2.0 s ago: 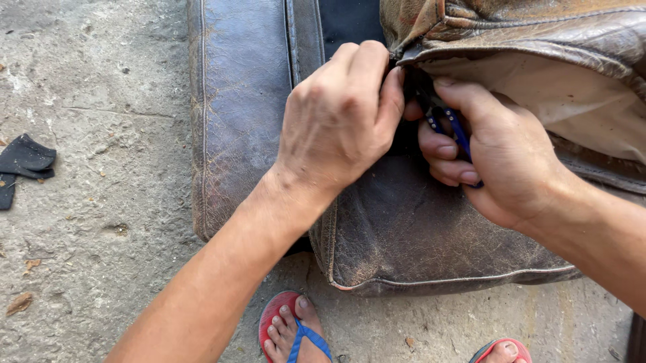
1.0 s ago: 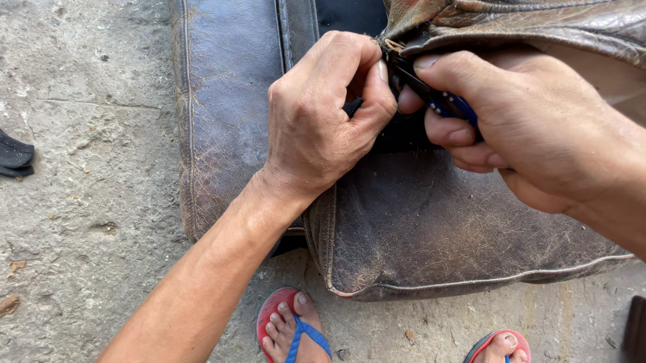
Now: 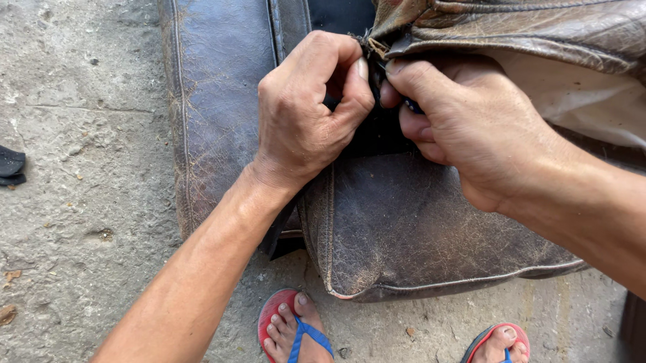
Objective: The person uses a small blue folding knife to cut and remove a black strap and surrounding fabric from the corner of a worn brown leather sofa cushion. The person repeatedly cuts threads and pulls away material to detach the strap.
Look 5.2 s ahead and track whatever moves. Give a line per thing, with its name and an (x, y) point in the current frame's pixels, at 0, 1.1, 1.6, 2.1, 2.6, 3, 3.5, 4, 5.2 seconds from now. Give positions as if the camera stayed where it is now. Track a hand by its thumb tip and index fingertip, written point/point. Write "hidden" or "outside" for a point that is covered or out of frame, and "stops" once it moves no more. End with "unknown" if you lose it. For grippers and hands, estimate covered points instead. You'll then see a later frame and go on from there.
blue-handled thread snips: (410, 103) outside outside (450, 83) (433, 85) (424, 86) (444, 93) (444, 90) (422, 101)
black fabric strap: (331, 103) (400, 47) (328, 88) (333, 94) (340, 99) (338, 97) (336, 95) (336, 96) (328, 102)
worn brown leather cushion cover: (525, 50) (506, 108) (489, 104) (524, 6) (522, 12) (535, 16) (534, 16) (533, 16) (541, 32)
left hand: (361, 58)/(355, 67) (386, 30)/(369, 38) (359, 40)/(358, 53) (362, 47)/(357, 66) (367, 53)/(361, 63) (364, 49)/(358, 64) (362, 50)/(358, 68) (361, 49)/(356, 61) (351, 56)/(352, 70)
right hand: (398, 73)/(396, 104) (457, 5)/(437, 54) (452, 15)/(430, 44) (452, 45)/(425, 99) (427, 54)/(410, 108) (414, 54)/(408, 98) (426, 60)/(411, 109) (428, 59)/(408, 110) (414, 72)/(406, 114)

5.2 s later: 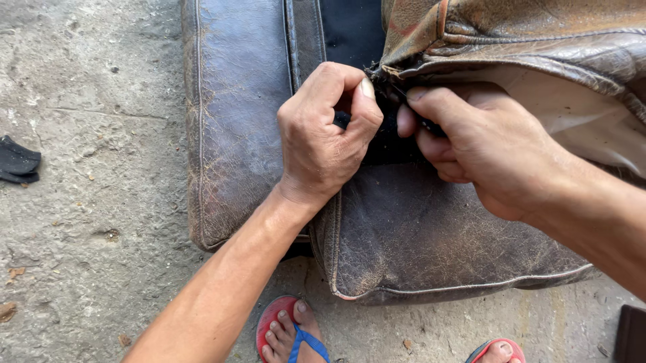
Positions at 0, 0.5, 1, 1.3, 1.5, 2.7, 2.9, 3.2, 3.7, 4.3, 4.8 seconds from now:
blue-handled thread snips: (426, 121) (438, 116) (430, 118) (437, 125) (440, 130) (447, 134) (446, 133) (450, 138) (428, 167) (399, 165) (393, 162)
black fabric strap: (341, 119) (344, 118) (358, 123) (333, 124) (342, 122) (389, 85) (392, 93) (411, 83) (303, 258) (277, 212) (273, 209)
worn brown leather cushion cover: (530, 66) (540, 60) (547, 68) (542, 75) (557, 74) (550, 71) stops
left hand: (364, 80)/(364, 92) (367, 78)/(366, 87) (377, 86)/(376, 90) (360, 81)/(360, 90) (382, 72)/(374, 79) (392, 108)/(372, 105) (393, 124)/(369, 111) (392, 100)/(391, 64) (419, 96)/(397, 81) (390, 114)/(375, 122) (385, 114)/(370, 121)
right hand: (419, 95)/(411, 132) (426, 85)/(407, 126) (419, 92)/(416, 127) (429, 96)/(415, 130) (436, 98)/(417, 133) (450, 99)/(415, 133) (452, 98)/(417, 134) (458, 98)/(416, 134) (465, 137)/(402, 147) (423, 137)/(380, 150) (415, 132)/(382, 148)

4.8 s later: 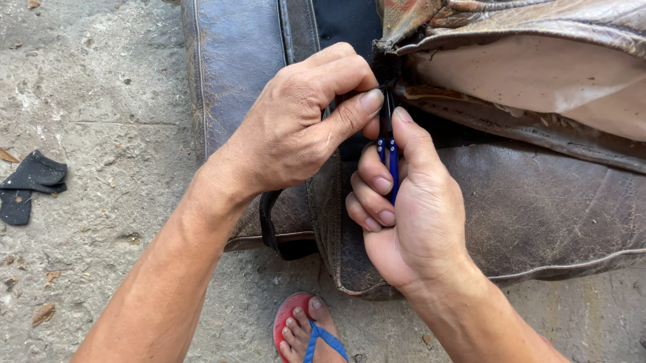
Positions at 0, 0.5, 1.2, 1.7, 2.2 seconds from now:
blue-handled thread snips: (388, 149) (380, 138) (378, 136) (419, 191) (407, 147)
black fabric strap: (266, 204) (255, 197) (252, 191) (316, 211) (296, 207)
worn brown leather cushion cover: (525, 52) (536, 54) (535, 55) (556, 49) (547, 54)
left hand: (374, 99)/(361, 108) (345, 84)/(328, 95) (336, 74)/(319, 88) (428, 63)/(389, 48) (371, 38)/(349, 64)
right hand: (409, 116)/(376, 136) (403, 106)/(359, 120) (394, 100)/(361, 119) (455, 162)/(395, 168) (437, 113)/(381, 128)

